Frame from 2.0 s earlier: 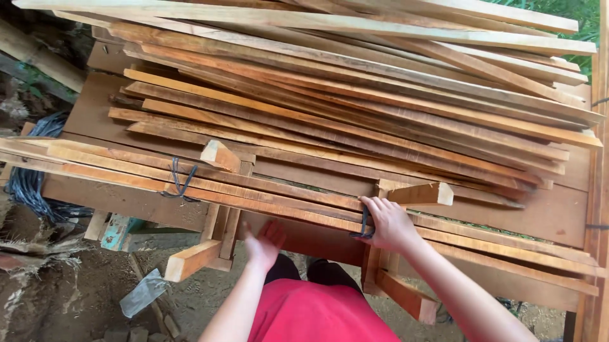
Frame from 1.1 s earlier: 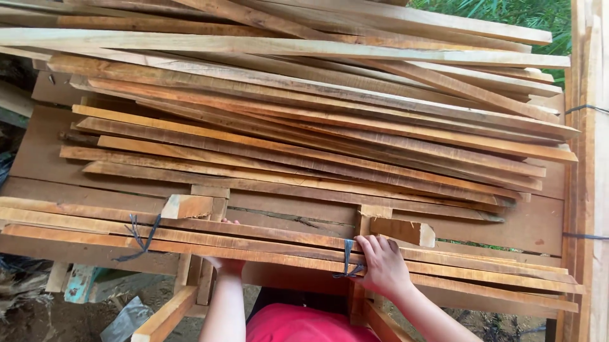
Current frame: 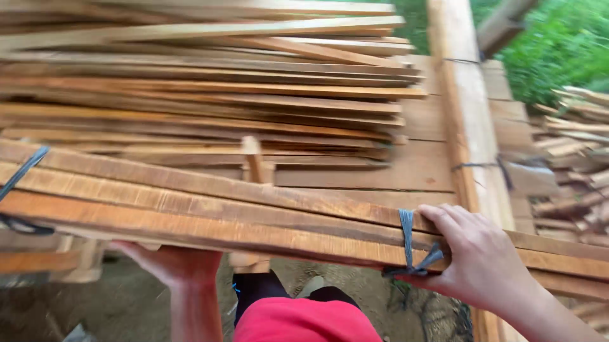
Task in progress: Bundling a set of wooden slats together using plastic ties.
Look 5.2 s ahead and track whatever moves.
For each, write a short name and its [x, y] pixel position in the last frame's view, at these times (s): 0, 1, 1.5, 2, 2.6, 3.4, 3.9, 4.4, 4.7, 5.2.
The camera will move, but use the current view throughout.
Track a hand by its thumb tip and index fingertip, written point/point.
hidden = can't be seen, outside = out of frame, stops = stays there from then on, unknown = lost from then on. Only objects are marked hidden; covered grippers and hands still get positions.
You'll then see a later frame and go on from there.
tied bundle of wooden slats: [238, 217] [436, 164] [434, 127] [434, 116] [431, 101] [437, 100] [416, 123] [418, 126] [416, 122] [437, 106]
left hand: [113, 246]/[135, 186] [417, 100]/[418, 116] [431, 72]/[423, 88] [429, 71]/[416, 78] [424, 138]/[406, 152] [437, 153]/[427, 169] [428, 96]/[409, 110] [412, 105]/[402, 115] [422, 99]/[408, 107] [454, 162]/[456, 143]
right hand: [402, 278]/[423, 210] [501, 283]/[522, 267] [479, 200]/[477, 208] [483, 176]/[483, 190] [470, 180]/[461, 185] [491, 157]/[472, 166] [445, 110]/[439, 118] [439, 112]/[438, 110] [437, 111]/[438, 111] [453, 171]/[475, 154]

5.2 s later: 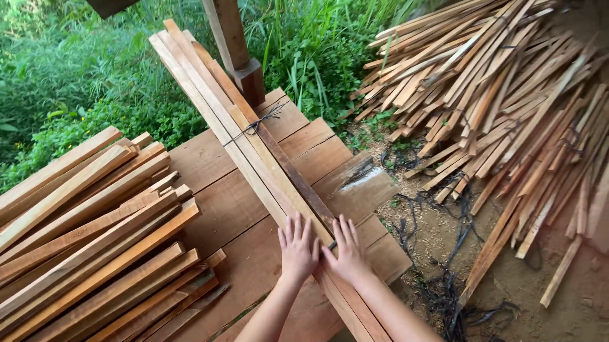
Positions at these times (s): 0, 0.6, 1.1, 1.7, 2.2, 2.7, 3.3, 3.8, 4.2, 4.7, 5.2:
tied bundle of wooden slats: [281, 185] [287, 129] stops
left hand: [319, 241]/[311, 219] [306, 275]/[297, 255] [195, 338]/[178, 321] outside outside outside outside outside outside outside outside
right hand: [323, 250]/[333, 220] [325, 275]/[330, 252] outside/[223, 318] outside outside outside outside outside outside/[73, 329] outside/[74, 336] outside

